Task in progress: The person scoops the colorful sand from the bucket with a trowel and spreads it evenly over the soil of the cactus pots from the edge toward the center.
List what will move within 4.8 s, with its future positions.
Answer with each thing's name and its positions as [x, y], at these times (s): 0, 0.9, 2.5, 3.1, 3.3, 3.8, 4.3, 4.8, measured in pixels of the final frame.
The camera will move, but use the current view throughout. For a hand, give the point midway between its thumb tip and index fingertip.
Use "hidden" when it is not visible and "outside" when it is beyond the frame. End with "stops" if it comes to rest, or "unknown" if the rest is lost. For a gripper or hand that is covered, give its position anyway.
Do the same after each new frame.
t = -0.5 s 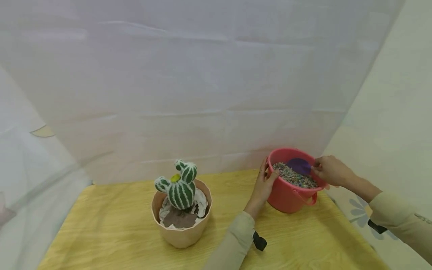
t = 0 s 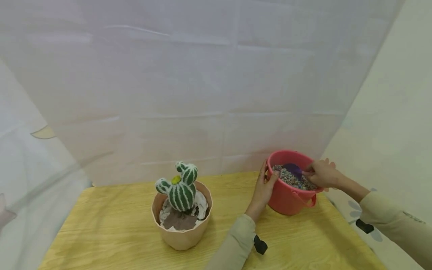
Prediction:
purple trowel with pink handle: [300, 173] [295, 179] [299, 169] [298, 169] [299, 170] [298, 171] [294, 174] [289, 175]
red bucket of colorful sand: [293, 182] [293, 182] [300, 199] stops
left hand: [266, 166] [266, 165] [262, 177] [248, 204] [240, 209] [208, 219] [161, 207] [159, 208]

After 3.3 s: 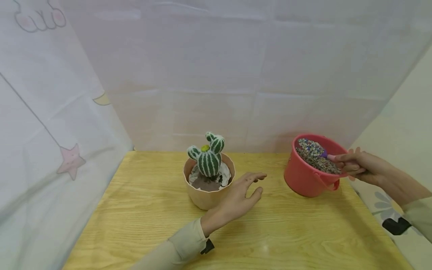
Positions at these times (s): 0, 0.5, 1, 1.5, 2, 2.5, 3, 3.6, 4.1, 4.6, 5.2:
purple trowel with pink handle: [323, 154] [323, 155] [318, 157] [312, 158] [305, 161] [294, 162] [283, 160] [275, 162] [266, 164] [256, 165] [242, 166]
left hand: [260, 182] [231, 185] [191, 172] stops
right hand: [327, 158] [327, 158] [323, 159] [317, 161] [312, 166] [306, 167] [291, 167] [281, 167] [274, 168] [262, 169] [245, 171]

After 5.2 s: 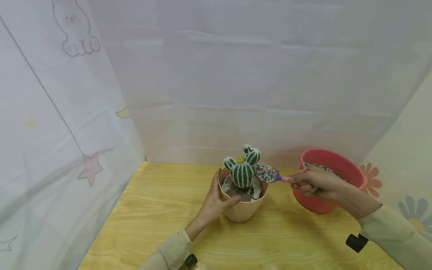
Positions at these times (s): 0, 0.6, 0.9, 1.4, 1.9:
purple trowel with pink handle: [277, 177] [270, 178] [272, 178] [283, 167] hidden
right hand: [281, 182] [269, 181] [272, 184] [285, 178] unknown

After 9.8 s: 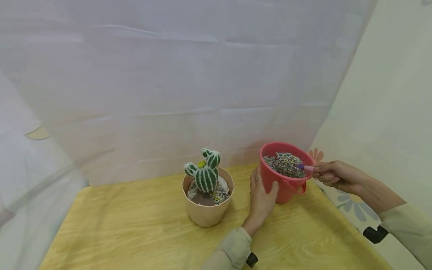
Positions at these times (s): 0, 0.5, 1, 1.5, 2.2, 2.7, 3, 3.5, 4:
purple trowel with pink handle: [300, 167] [298, 168] [293, 167] [291, 168] [289, 170] [287, 172] [283, 171] [276, 171] [271, 172]
left hand: [264, 171] [260, 175] [256, 175] [256, 176] [253, 177] [249, 178] [249, 178] [247, 181] [244, 184]
right hand: [306, 169] [301, 170] [298, 169] [297, 168] [294, 171] [292, 172] [290, 172] [282, 172] [277, 173]

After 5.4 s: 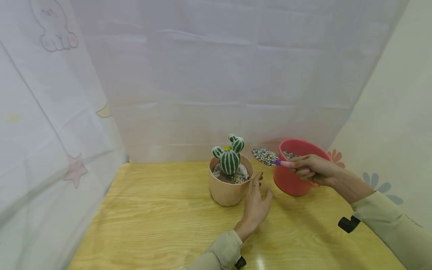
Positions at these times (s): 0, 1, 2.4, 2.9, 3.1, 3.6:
purple trowel with pink handle: [277, 162] [268, 162] [263, 164] [262, 165] [261, 164] hidden
left hand: [261, 178] [256, 181] [209, 162] stops
right hand: [280, 164] [272, 164] [266, 165] stops

